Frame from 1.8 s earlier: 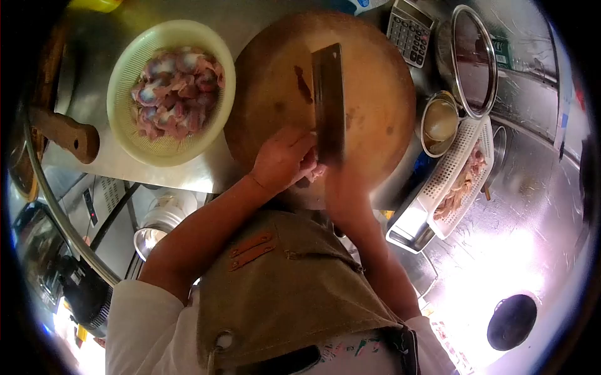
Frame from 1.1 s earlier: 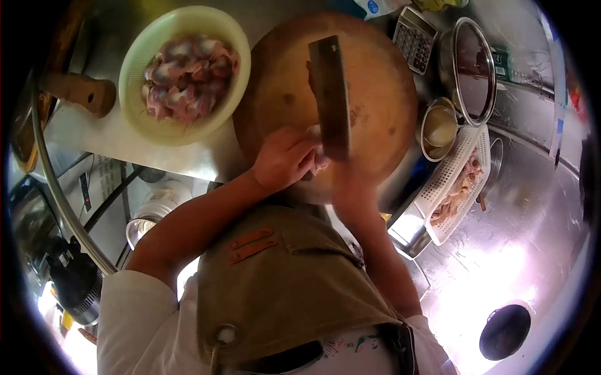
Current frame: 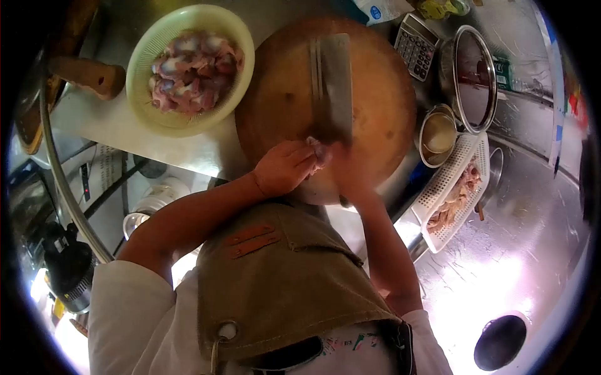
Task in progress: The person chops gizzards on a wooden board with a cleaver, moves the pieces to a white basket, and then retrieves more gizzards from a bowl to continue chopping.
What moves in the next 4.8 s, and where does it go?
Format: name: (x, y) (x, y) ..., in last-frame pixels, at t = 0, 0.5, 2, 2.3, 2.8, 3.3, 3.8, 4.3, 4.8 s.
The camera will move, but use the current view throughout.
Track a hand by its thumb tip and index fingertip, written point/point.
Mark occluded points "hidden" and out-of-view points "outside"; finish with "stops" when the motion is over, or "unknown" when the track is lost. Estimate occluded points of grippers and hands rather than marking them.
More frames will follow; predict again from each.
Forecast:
steel cleaver: (332, 94) (407, 128) (370, 124) (374, 129) (366, 124) (374, 117) (406, 116) (328, 92) (319, 90)
raw gizzard piece: (317, 154) (325, 153) (335, 110) (309, 131) (315, 137) (321, 149) (324, 146) (320, 148) (318, 149)
left hand: (310, 169)/(312, 163) (321, 153)/(321, 140) (338, 126)/(341, 93) (306, 142)/(297, 129) (310, 147)/(303, 136) (321, 156)/(326, 130) (315, 142)/(317, 115) (310, 147)/(314, 138) (309, 146)/(310, 135)
right hand: (333, 147)/(341, 147) (390, 174)/(386, 181) (370, 172)/(372, 175) (377, 181)/(377, 186) (371, 180)/(372, 182) (379, 177)/(380, 182) (389, 175)/(388, 177) (338, 167)/(345, 167) (326, 157)/(335, 155)

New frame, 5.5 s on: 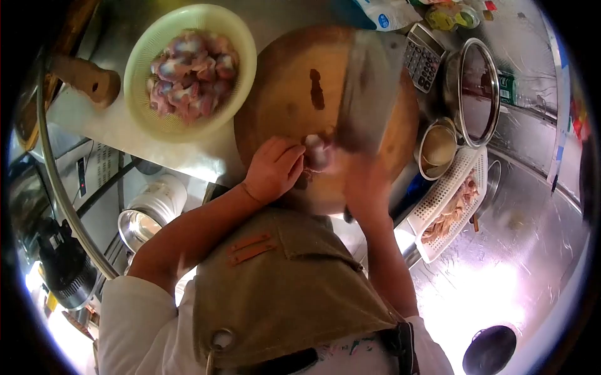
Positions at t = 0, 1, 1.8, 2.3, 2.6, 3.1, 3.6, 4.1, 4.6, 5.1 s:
steel cleaver: (369, 97) (310, 96) (326, 97) (416, 160) (412, 169) (408, 158) (371, 115) (339, 103) (327, 94) (371, 92)
raw gizzard piece: (317, 153) (316, 162) (315, 157) (323, 159) (339, 149) (343, 160) (331, 149) (325, 152) (327, 153) (329, 146)
left hand: (303, 161)/(302, 148) (309, 160)/(309, 151) (306, 160)/(314, 146) (302, 175)/(307, 165) (328, 175)/(347, 164) (351, 183)/(343, 170) (333, 151)/(332, 135) (323, 150)/(326, 137) (320, 153)/(322, 139) (307, 156)/(312, 149)
right hand: (349, 160)/(355, 161) (319, 157)/(332, 154) (335, 141)/(339, 140) (398, 200)/(392, 208) (394, 209)/(387, 216) (389, 206)/(385, 209) (368, 176)/(370, 176) (350, 167)/(356, 171) (334, 151)/(343, 153) (357, 156)/(363, 154)

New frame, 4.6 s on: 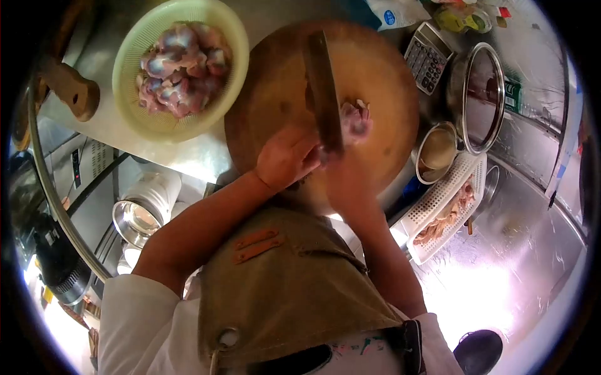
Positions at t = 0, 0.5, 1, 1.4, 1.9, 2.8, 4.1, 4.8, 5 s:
steel cleaver: (324, 94) (372, 94) (312, 110) (306, 99) (306, 93) (420, 183) (402, 177) (379, 162) (373, 148)
raw gizzard piece: (321, 155) (323, 147) (321, 157) (319, 159) (311, 151) (370, 143) stops
raw gizzard: hidden hidden hidden hidden hidden hidden (302, 140) (324, 166) (327, 166)
left hand: (313, 156)/(317, 143) (300, 159)/(305, 153) (311, 157)/(310, 150) (308, 159)/(308, 151) (308, 181)/(312, 176) (324, 126)/(323, 105) (299, 128)/(305, 129) (314, 168)/(314, 148) (327, 172)/(317, 152)
right hand: (328, 156)/(338, 157) (351, 162)/(359, 160) (329, 177)/(341, 173) (325, 166)/(334, 159) (323, 157)/(329, 155) (396, 219)/(388, 227) (380, 219)/(374, 224) (364, 213)/(362, 215) (361, 207)/(360, 207)

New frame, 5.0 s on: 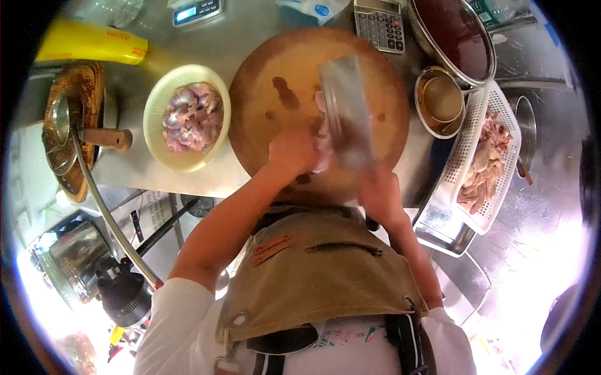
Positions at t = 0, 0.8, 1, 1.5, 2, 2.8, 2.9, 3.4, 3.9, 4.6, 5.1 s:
steel cleaver: (346, 114) (286, 104) (283, 107) (290, 104) (313, 80) (279, 112) (279, 107) (315, 61) (377, 122) (311, 106) (299, 98)
raw gizzard: (321, 150) (301, 151) (298, 153) (296, 152) (296, 146) (292, 157) (295, 159) (308, 140) (302, 167) (298, 161) (294, 154)
left hand: (321, 154)/(309, 141) (294, 152)/(293, 138) (294, 151)/(291, 137) (295, 149)/(290, 144) (285, 158)/(284, 147) (291, 156)/(286, 152) (295, 159)/(291, 155) (306, 165)/(312, 153) (297, 165)/(296, 158) (302, 163)/(295, 153) (297, 159)/(294, 148)
right hand: (358, 172)/(362, 175) (312, 155)/(320, 151) (309, 157)/(318, 154) (308, 154)/(319, 151) (319, 141)/(330, 136) (307, 162)/(316, 154) (308, 161)/(319, 155) (325, 122)/(331, 128) (375, 175)/(375, 185) (329, 163)/(338, 165) (317, 158)/(325, 159)

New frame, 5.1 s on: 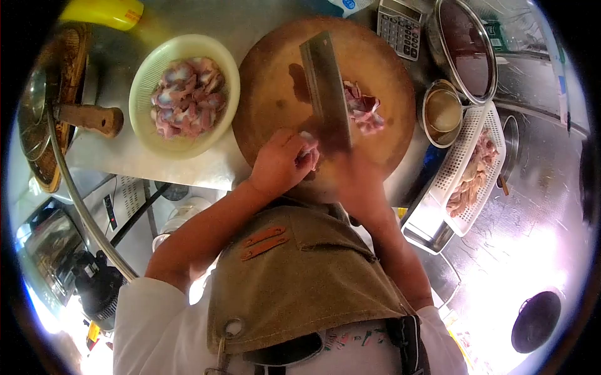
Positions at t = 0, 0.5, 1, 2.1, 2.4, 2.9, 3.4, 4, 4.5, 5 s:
steel cleaver: (326, 94) (312, 100) (313, 94) (297, 105) (301, 98) (427, 115) (432, 145) (408, 131) (405, 130) (354, 111)
raw gizzard: (309, 151) (308, 159) (308, 161) (307, 163) (310, 166) (320, 150) (361, 104) (361, 104) hidden hidden
raw gizzard: hidden hidden hidden hidden hidden hidden hidden hidden (280, 90) (324, 151)
left hand: (310, 156)/(309, 145) (304, 154)/(305, 140) (304, 157)/(305, 147) (301, 157)/(297, 153) (302, 164)/(300, 159) (311, 151)/(310, 137) (301, 89)/(297, 72) (184, 78)/(183, 78) (301, 119)/(304, 97) (322, 149)/(319, 137)
right hand: (339, 160)/(344, 161) (321, 167)/(327, 163) (316, 152)/(324, 153) (311, 167)/(317, 162) (312, 155)/(323, 156) (403, 166)/(398, 174) (409, 190)/(404, 193) (393, 181)/(389, 191) (390, 182)/(387, 190) (361, 172)/(363, 171)

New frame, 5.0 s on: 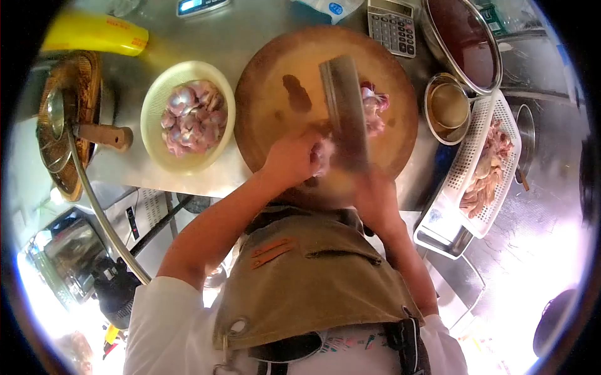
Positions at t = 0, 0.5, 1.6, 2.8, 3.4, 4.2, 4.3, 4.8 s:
steel cleaver: (345, 114) (304, 108) (329, 83) (295, 91) (392, 128) (328, 104) (321, 102) (319, 101)
raw gizzard: (321, 157) (311, 156) (307, 153) (310, 157) (308, 161) (317, 154) stops
left hand: (319, 154)/(315, 143) (302, 155)/(304, 146) (295, 162)/(295, 153) (300, 180)/(302, 172) (303, 164)/(309, 152) (313, 151)/(304, 138) (311, 150)/(309, 137) (307, 148)/(304, 141)
right hand: (357, 174)/(360, 173) (326, 166)/(335, 165) (332, 143)/(341, 145) (321, 140)/(329, 141) (380, 189)/(379, 193) (350, 163)/(356, 159) (340, 159)/(349, 155) (330, 160)/(338, 158)

